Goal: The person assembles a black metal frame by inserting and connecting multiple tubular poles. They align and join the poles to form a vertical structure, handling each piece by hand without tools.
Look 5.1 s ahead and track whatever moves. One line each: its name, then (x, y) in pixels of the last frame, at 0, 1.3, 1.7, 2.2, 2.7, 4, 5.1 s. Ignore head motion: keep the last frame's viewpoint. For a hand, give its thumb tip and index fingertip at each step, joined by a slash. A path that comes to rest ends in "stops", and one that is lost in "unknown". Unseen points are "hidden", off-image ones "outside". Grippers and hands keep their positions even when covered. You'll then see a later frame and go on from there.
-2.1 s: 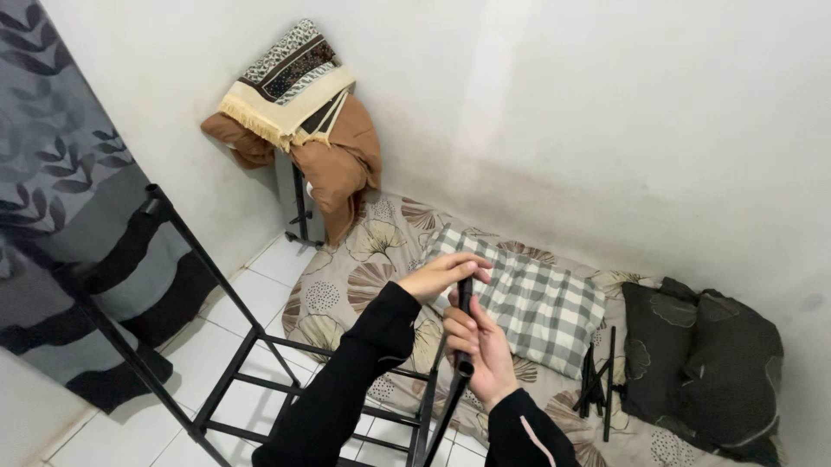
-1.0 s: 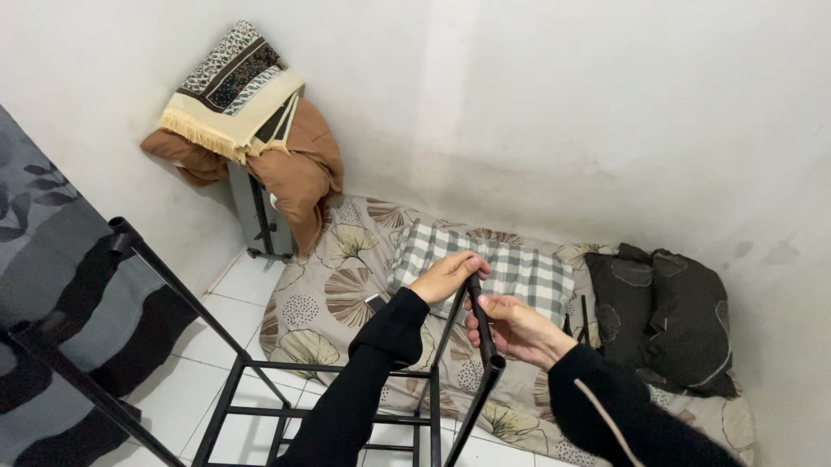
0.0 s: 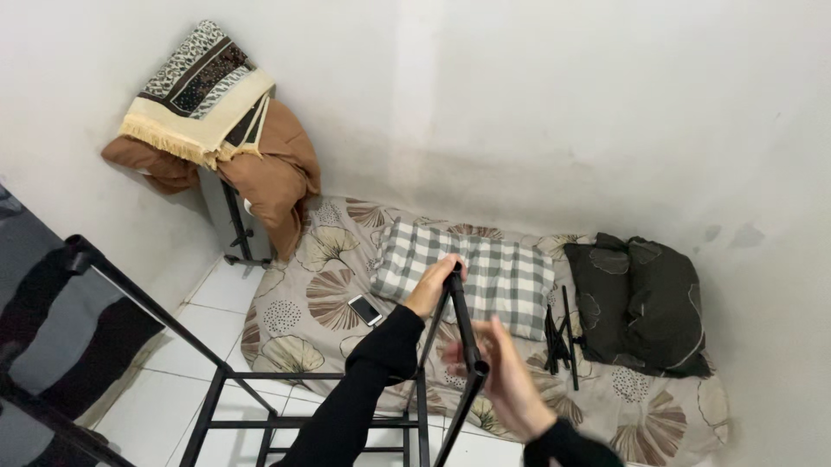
black metal rack frame: (266, 415) (269, 414) (268, 417) (265, 417) (276, 416) (285, 411) (285, 411)
left hand: (449, 252)/(462, 275) (448, 247)/(465, 283) (439, 249)/(456, 282) (419, 276)/(431, 263) (479, 341)/(474, 339) (484, 343)/(477, 328) (584, 426)/(566, 410)
right hand: (493, 312)/(459, 332) (444, 355)/(463, 321) (441, 357)/(455, 321) (504, 308)/(493, 289) (437, 259)/(437, 245) (439, 246)/(438, 239) (632, 383)/(631, 370)

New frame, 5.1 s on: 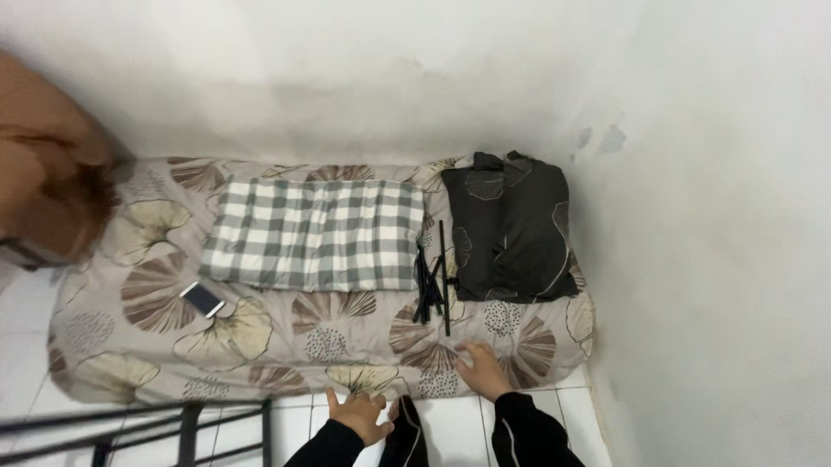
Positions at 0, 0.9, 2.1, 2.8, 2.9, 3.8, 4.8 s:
short black tube: hidden (434, 296) (434, 296) (435, 269) (437, 259) (197, 256) outside
left hand: (391, 428)/(380, 406) (426, 344)/(412, 328) (426, 332)/(421, 315) (434, 288)/(424, 283) (429, 271)/(423, 272) (172, 328)/(167, 331) outside
right hand: (453, 359)/(454, 343) (447, 309)/(448, 296) (437, 300)/(432, 287) (437, 269)/(441, 259) (440, 255)/(448, 243) (218, 228)/(201, 213) outside

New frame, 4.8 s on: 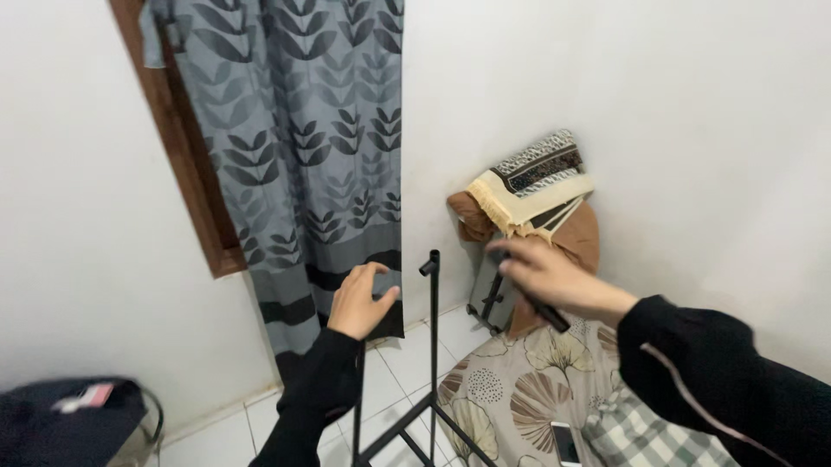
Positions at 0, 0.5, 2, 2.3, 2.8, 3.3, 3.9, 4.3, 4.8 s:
black metal rack frame: (415, 409) (460, 417) outside outside (522, 448) (504, 418) (488, 397) (483, 385) (490, 396)
short black tube: (535, 297) (462, 322) (457, 306) (459, 306) (460, 296) (451, 289) (449, 290) (444, 299) (432, 326)
black T-shaped connector: (431, 262) (467, 270) (470, 263) (464, 248) (425, 204) (425, 204) (425, 204) (425, 204) (455, 236)
black T-shaped connector: hidden (405, 301) (405, 301) (405, 301) (397, 277) (383, 264) (378, 247) (369, 244) (369, 244)
left hand: (393, 291)/(382, 274) (461, 273)/(470, 264) (482, 273)/(490, 281) (478, 262)/(490, 265) (418, 303)/(415, 287) (409, 303)/(408, 287) (416, 302)/(413, 287) (422, 250)/(437, 247) (479, 259)/(487, 263)
right hand: (508, 268)/(493, 251) (454, 291)/(453, 285) (468, 288)/(455, 280) (476, 280)/(460, 282) (474, 263)/(461, 265) (472, 259)/(455, 258) (469, 261)/(453, 262) (460, 262)/(445, 271) (445, 288)/(428, 292)

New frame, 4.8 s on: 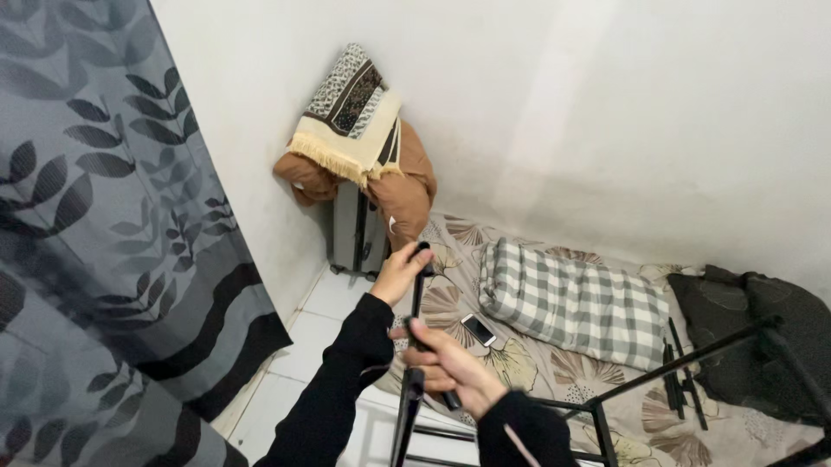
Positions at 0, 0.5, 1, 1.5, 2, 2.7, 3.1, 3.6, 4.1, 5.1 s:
black metal rack frame: (571, 407) (521, 419) (536, 409) (516, 417) (516, 417) (521, 420) (521, 411) (528, 409) (515, 404) (540, 404)
short black tube: (434, 365) (455, 265) (502, 222) (492, 259) (486, 271) (482, 269) (485, 263) (470, 256) (446, 257) (461, 259)
black T-shaped connector: (423, 257) (433, 265) (470, 205) (459, 241) (448, 244) (443, 258) (448, 260) (441, 269) (425, 278) (441, 274)
left hand: (429, 258)/(429, 255) (424, 282)/(432, 262) (438, 280)/(439, 264) (446, 244)/(450, 230) (441, 252)/(432, 232) (438, 266)/(433, 248) (432, 280)/(423, 255) (437, 281)/(437, 270) (437, 287)/(433, 267) (439, 286)/(420, 270)
right hand: (427, 317)/(408, 332) (420, 278)/(440, 256) (468, 226)/(466, 207) (462, 251)/(461, 236) (463, 255)/(461, 237) (463, 246)/(448, 239) (455, 254)/(448, 241) (444, 267)/(435, 255) (423, 259)/(436, 259) (456, 280)/(430, 256)

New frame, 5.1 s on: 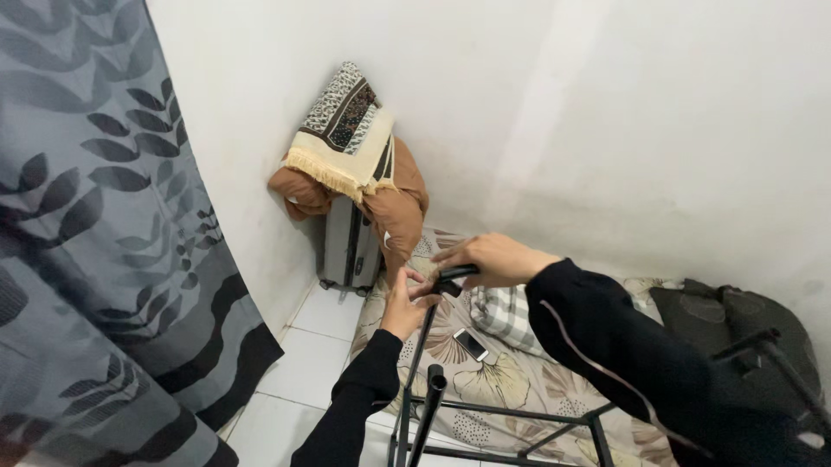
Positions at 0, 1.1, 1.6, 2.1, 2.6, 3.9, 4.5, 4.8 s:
black metal rack frame: (539, 418) (527, 420) (537, 417) (527, 421) (532, 412) outside (539, 447) (522, 439)
short black tube: (462, 271) (449, 267) (433, 262) (444, 277) (450, 261) (452, 378) (437, 368) (431, 368)
black T-shaped connector: (445, 285) (438, 295) (428, 281) (440, 291) (438, 285) (406, 304) stops
black T-shaped connector: (436, 380) (436, 380) (436, 380) (436, 380) (436, 380) (416, 394) stops
left hand: (438, 299)/(419, 282) (432, 298)/(418, 280) (436, 294)/(429, 275) (435, 303)/(427, 296) (433, 289)/(429, 283) (425, 417)/(435, 408) (444, 414)/(441, 424) (447, 414)/(447, 424)
right hand: (458, 292)/(432, 268) (425, 281)/(445, 287) (428, 270)/(441, 262) (456, 278)/(423, 272) (426, 268)/(445, 281) (420, 404)/(421, 371) (414, 402)/(417, 384) (408, 410)/(410, 370)

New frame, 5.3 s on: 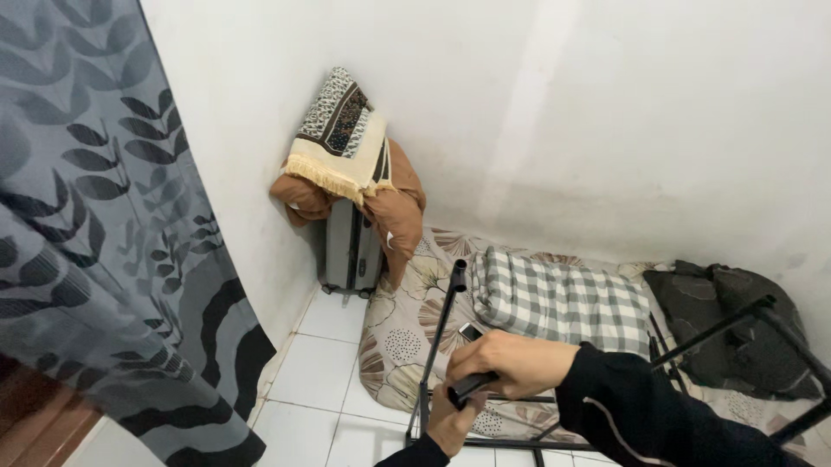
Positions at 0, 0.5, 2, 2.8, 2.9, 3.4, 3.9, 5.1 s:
black metal rack frame: (545, 405) (545, 406) (557, 408) (558, 415) (556, 412) (559, 408) (555, 419) (556, 419)
short black tube: (473, 381) (473, 357) (482, 371) (499, 355) (499, 355) (496, 372) (479, 370) (534, 307)
black T-shaped connector: (461, 396) (462, 392) (470, 389) (493, 372) (495, 372) (483, 386) (483, 369) (468, 311)
left hand: (479, 396)/(481, 399) (485, 392)/(478, 405) (486, 393)/(485, 403) (498, 389)/(493, 405) (499, 392)/(493, 409) (496, 400)/(495, 411) (482, 387)/(485, 403) (465, 329)/(458, 316)
right hand: (483, 395)/(451, 386) (454, 379)/(472, 372) (482, 385)/(461, 361) (488, 392)/(482, 382) (495, 395)/(486, 389) (502, 409)/(497, 402) (471, 386)/(477, 375) (498, 295)/(481, 290)

